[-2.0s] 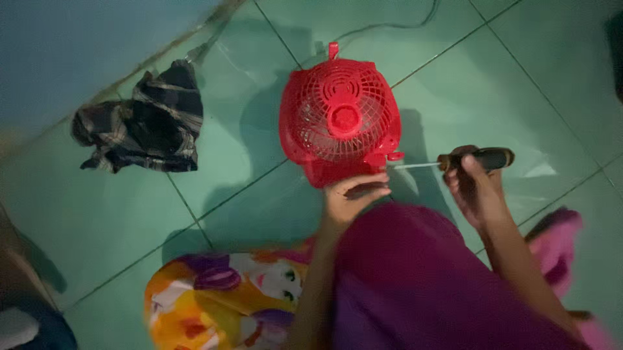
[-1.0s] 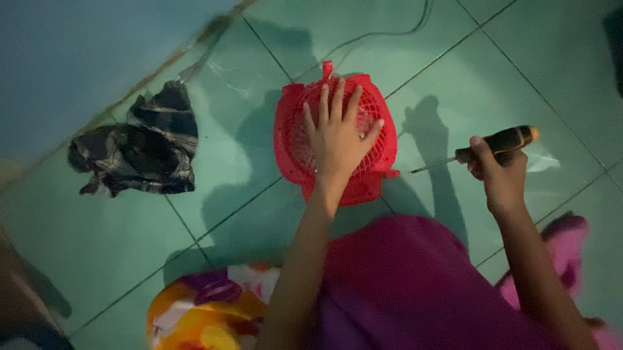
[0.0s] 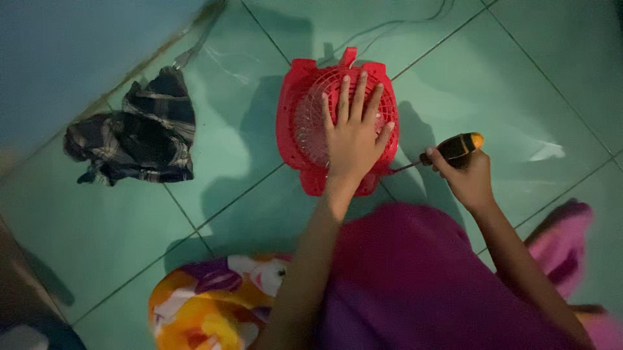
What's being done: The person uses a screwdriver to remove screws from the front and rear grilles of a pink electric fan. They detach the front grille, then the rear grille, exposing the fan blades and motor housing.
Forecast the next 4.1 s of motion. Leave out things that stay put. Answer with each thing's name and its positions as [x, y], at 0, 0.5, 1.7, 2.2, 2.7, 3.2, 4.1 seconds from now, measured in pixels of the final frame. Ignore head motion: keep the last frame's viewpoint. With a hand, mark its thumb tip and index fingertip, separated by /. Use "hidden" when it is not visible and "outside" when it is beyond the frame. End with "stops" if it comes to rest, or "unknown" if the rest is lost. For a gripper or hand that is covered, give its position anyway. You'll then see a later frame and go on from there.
black and yellow screwdriver: [434, 157] [432, 155] [419, 171] [421, 169] [429, 168] stops
left hand: [391, 123]/[378, 85] [392, 121]/[380, 85] [391, 122]/[389, 89] [386, 108]/[376, 75] [387, 105]/[383, 73] [386, 104]/[376, 84] [385, 103]/[375, 80]
right hand: [429, 151]/[438, 160] [424, 154]/[434, 159] [427, 165]/[441, 156] [430, 185]/[432, 158] [432, 172]/[459, 164] [443, 175]/[461, 169] [435, 170]/[463, 170]

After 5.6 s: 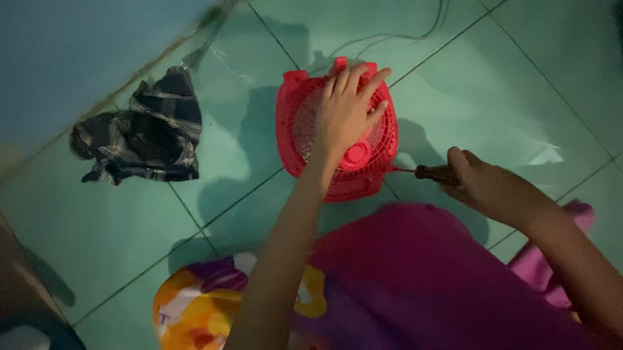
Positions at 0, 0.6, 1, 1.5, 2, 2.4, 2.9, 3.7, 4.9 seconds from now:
left hand: [385, 103]/[383, 70] [385, 103]/[383, 65] [383, 106]/[377, 88] [384, 107]/[375, 83] [386, 103]/[379, 59] [383, 106]/[374, 88] [384, 106]/[376, 83] [387, 103]/[379, 60] [385, 105]/[374, 80]
right hand: [443, 187]/[456, 170] [444, 186]/[462, 171] [439, 181]/[470, 182] [442, 189]/[456, 170] [449, 193]/[462, 173] [442, 181]/[473, 179] [450, 188]/[446, 169] [453, 184]/[468, 172] [434, 173]/[467, 172]

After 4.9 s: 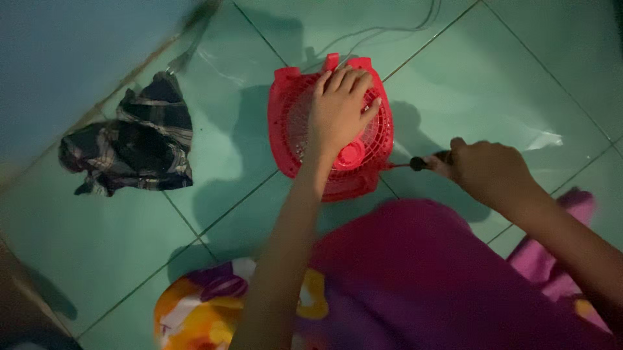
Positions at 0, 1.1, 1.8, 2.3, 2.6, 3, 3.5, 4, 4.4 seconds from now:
left hand: [377, 100]/[365, 75] [377, 98]/[368, 77] [376, 98]/[365, 75] [377, 101]/[369, 85] [379, 95]/[372, 79] [380, 95]/[374, 77] [379, 91]/[378, 82] [383, 97]/[384, 80] [382, 91]/[385, 70]
right hand: [430, 167]/[463, 164] [435, 158]/[453, 171] [457, 168]/[432, 156] [433, 182]/[438, 164] [428, 164]/[446, 158] [430, 168]/[446, 149] [453, 156]/[437, 147] [437, 164]/[447, 165] [462, 170]/[444, 152]

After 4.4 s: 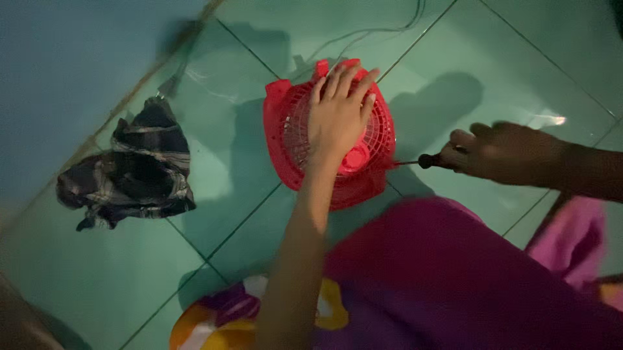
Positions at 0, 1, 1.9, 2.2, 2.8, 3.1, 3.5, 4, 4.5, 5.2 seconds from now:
black and yellow screwdriver: [431, 160] [436, 157] [424, 156] [427, 151] [434, 159] [435, 158] [429, 158] [430, 162] [419, 164] [438, 152]
left hand: [371, 94]/[372, 72] [371, 93]/[371, 84] [367, 97]/[369, 86] [366, 96]/[369, 85] [370, 96]/[370, 70] [370, 97]/[359, 83] [365, 100]/[361, 72] [368, 96]/[368, 79] [368, 91]/[363, 75] [367, 88]/[361, 74]
right hand: [462, 165]/[442, 148] [457, 165]/[456, 159] [453, 150]/[433, 144] [439, 169]/[448, 146] [455, 172]/[470, 165] [454, 170]/[458, 153] [440, 166]/[457, 165] [442, 172]/[461, 170] [443, 164]/[426, 159] [444, 158]/[471, 151]

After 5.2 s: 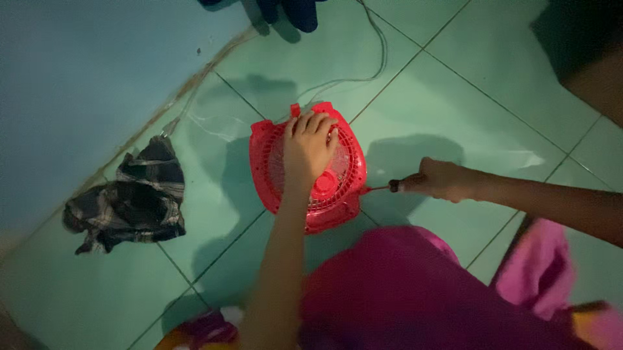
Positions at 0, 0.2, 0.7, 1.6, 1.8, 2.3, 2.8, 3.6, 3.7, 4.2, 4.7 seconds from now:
left hand: [335, 130]/[330, 119] [335, 130]/[332, 120] [334, 132]/[331, 120] [333, 131]/[331, 122] [333, 131]/[332, 122] [333, 129]/[333, 123] [331, 128]/[329, 121] [333, 128]/[331, 118] [332, 130]/[331, 123] [331, 130]/[331, 123] [332, 131]/[336, 101]
right hand: [404, 191]/[430, 186] [413, 192]/[415, 181] [405, 180]/[428, 177] [410, 201]/[411, 183] [412, 196]/[429, 189] [417, 194]/[423, 174] [392, 180]/[418, 175] [407, 194]/[410, 175] [405, 197]/[417, 180] [397, 188]/[408, 193] [404, 196]/[403, 177]

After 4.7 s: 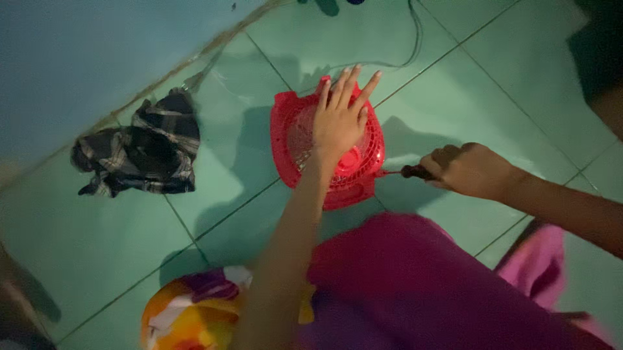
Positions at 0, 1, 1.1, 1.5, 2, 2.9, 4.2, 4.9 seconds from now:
black and yellow screwdriver: [413, 171] [409, 173] [407, 175] [415, 169] [409, 168] [421, 175] [426, 169] [422, 170]
left hand: [363, 107]/[376, 75] [366, 113]/[365, 106] [366, 114]/[366, 107] [367, 114]/[367, 105] [365, 112]/[363, 105] [366, 114]/[364, 100] [371, 110]/[372, 98] [367, 111]/[371, 78]
right hand: [428, 181]/[430, 163] [422, 186]/[423, 172] [419, 190]/[422, 171] [429, 167]/[424, 156] [435, 171]/[412, 162] [423, 187]/[440, 178] [449, 182]/[445, 162] [447, 179]/[442, 161]

